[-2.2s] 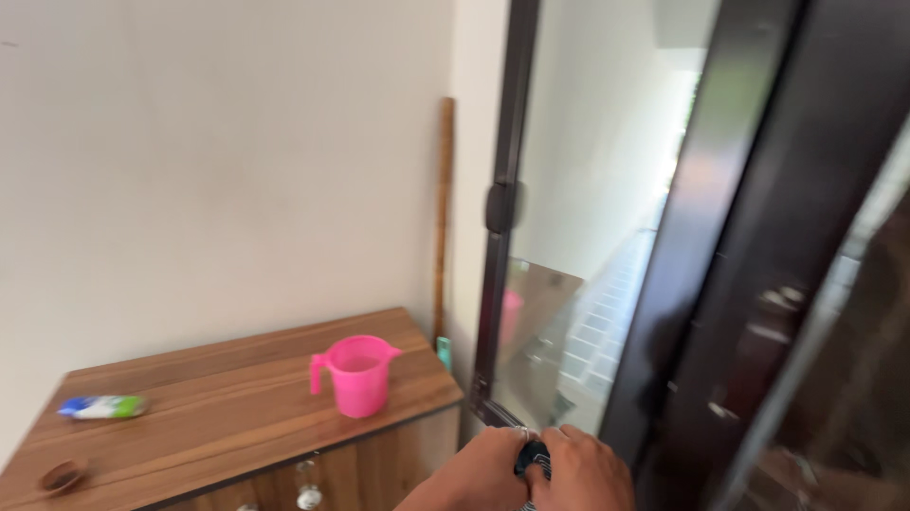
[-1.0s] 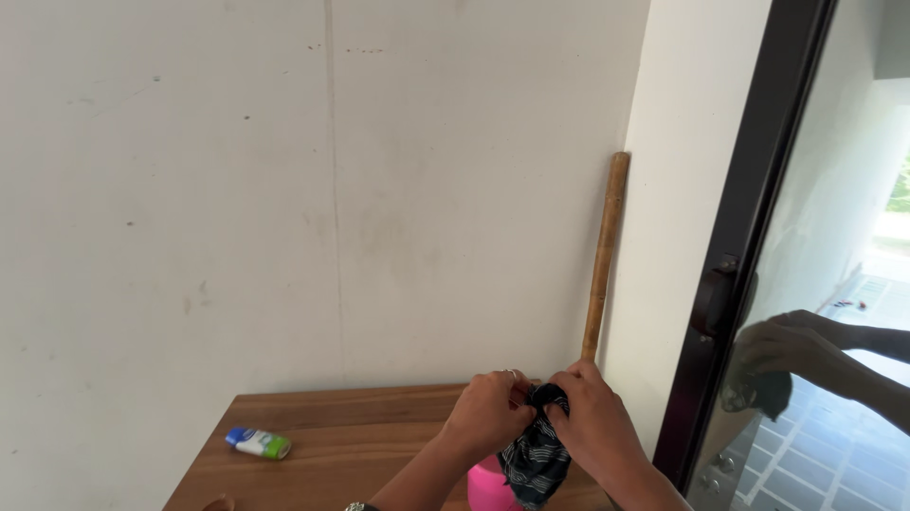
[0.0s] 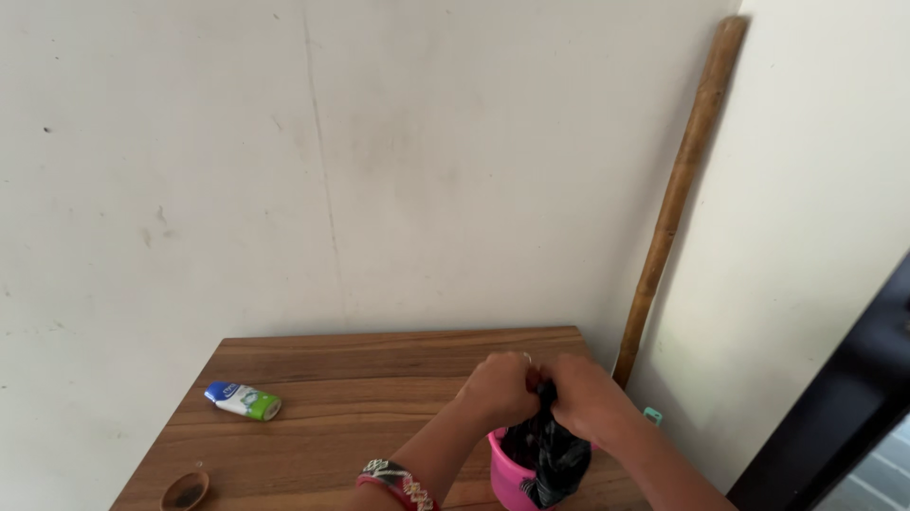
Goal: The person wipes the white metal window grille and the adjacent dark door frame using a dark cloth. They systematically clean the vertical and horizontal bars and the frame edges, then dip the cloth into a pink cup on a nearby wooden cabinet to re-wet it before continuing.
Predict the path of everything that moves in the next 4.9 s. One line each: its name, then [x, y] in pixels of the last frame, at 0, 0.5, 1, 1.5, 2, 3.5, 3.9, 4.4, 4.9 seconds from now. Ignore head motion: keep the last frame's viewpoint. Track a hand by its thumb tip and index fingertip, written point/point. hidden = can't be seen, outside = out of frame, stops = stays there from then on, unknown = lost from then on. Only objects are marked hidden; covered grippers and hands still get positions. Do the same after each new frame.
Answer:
dark striped cloth: [549, 449] [499, 463] [531, 419] [578, 387] [575, 420] [580, 375] [557, 473] [552, 446] [580, 382]
left hand: [532, 396]/[532, 387] [497, 429]/[504, 412] [507, 436]/[513, 412] [568, 405]/[569, 384] [553, 425]/[559, 401] [559, 406]/[562, 388] [538, 404]/[543, 399] [539, 436]/[564, 405] [592, 421]/[581, 402]
right hand: [561, 401]/[540, 390] [513, 442]/[512, 438] [538, 409]/[539, 397] [575, 342]/[585, 339] [582, 394]/[588, 394] [611, 357]/[609, 352] [554, 471]/[543, 452] [561, 429]/[553, 419] [592, 336]/[597, 338]

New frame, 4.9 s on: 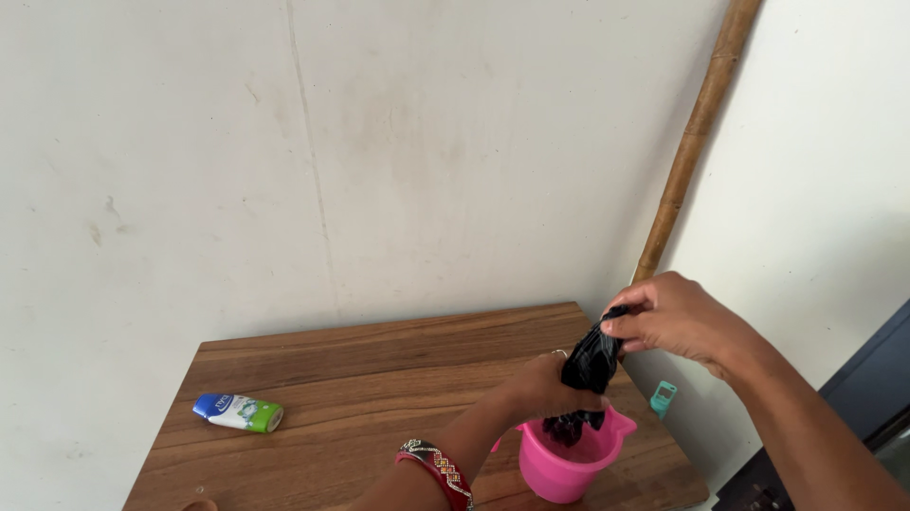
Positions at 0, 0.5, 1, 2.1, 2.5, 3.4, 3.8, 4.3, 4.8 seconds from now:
dark striped cloth: [589, 369] [577, 372] [571, 368] [589, 380] [575, 370] [598, 386] [580, 394] [598, 370] [589, 374]
left hand: [602, 408]/[586, 387] [574, 359]/[578, 367] [568, 340]/[565, 338] [586, 353]/[575, 342] [574, 365]/[561, 356] [579, 389]/[609, 343] [575, 405]/[578, 362] [580, 361]/[585, 349] [568, 393]/[572, 375]
right hand: [603, 324]/[606, 324] [635, 365]/[627, 364] [604, 367]/[578, 385] [571, 389]/[578, 387] [556, 397]/[571, 408] [581, 407]/[583, 386] [571, 407]/[583, 392] [571, 397]/[598, 346] [581, 380]/[592, 381]

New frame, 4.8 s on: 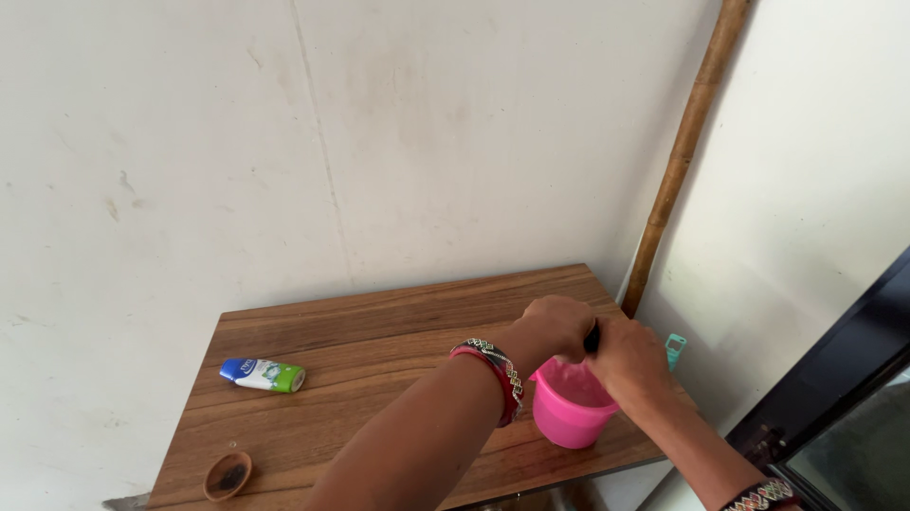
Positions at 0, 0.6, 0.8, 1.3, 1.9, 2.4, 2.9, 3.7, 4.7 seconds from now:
dark striped cloth: [591, 338] [589, 336] [590, 334] [588, 338] [586, 344] [590, 334] [603, 317] [718, 285] outside
left hand: [571, 356]/[575, 340] [570, 333]/[562, 334] [575, 344]/[571, 335] [569, 358]/[566, 345] [575, 364]/[565, 355] [582, 372]/[574, 342] [581, 326]/[574, 297] [627, 305]/[615, 267] outside
right hand: [584, 344]/[595, 344] [569, 357]/[589, 349] [588, 347]/[597, 342] [583, 339]/[596, 339] [587, 337]/[600, 336] [603, 342]/[607, 332] [604, 318]/[610, 322] [715, 230]/[718, 213] outside

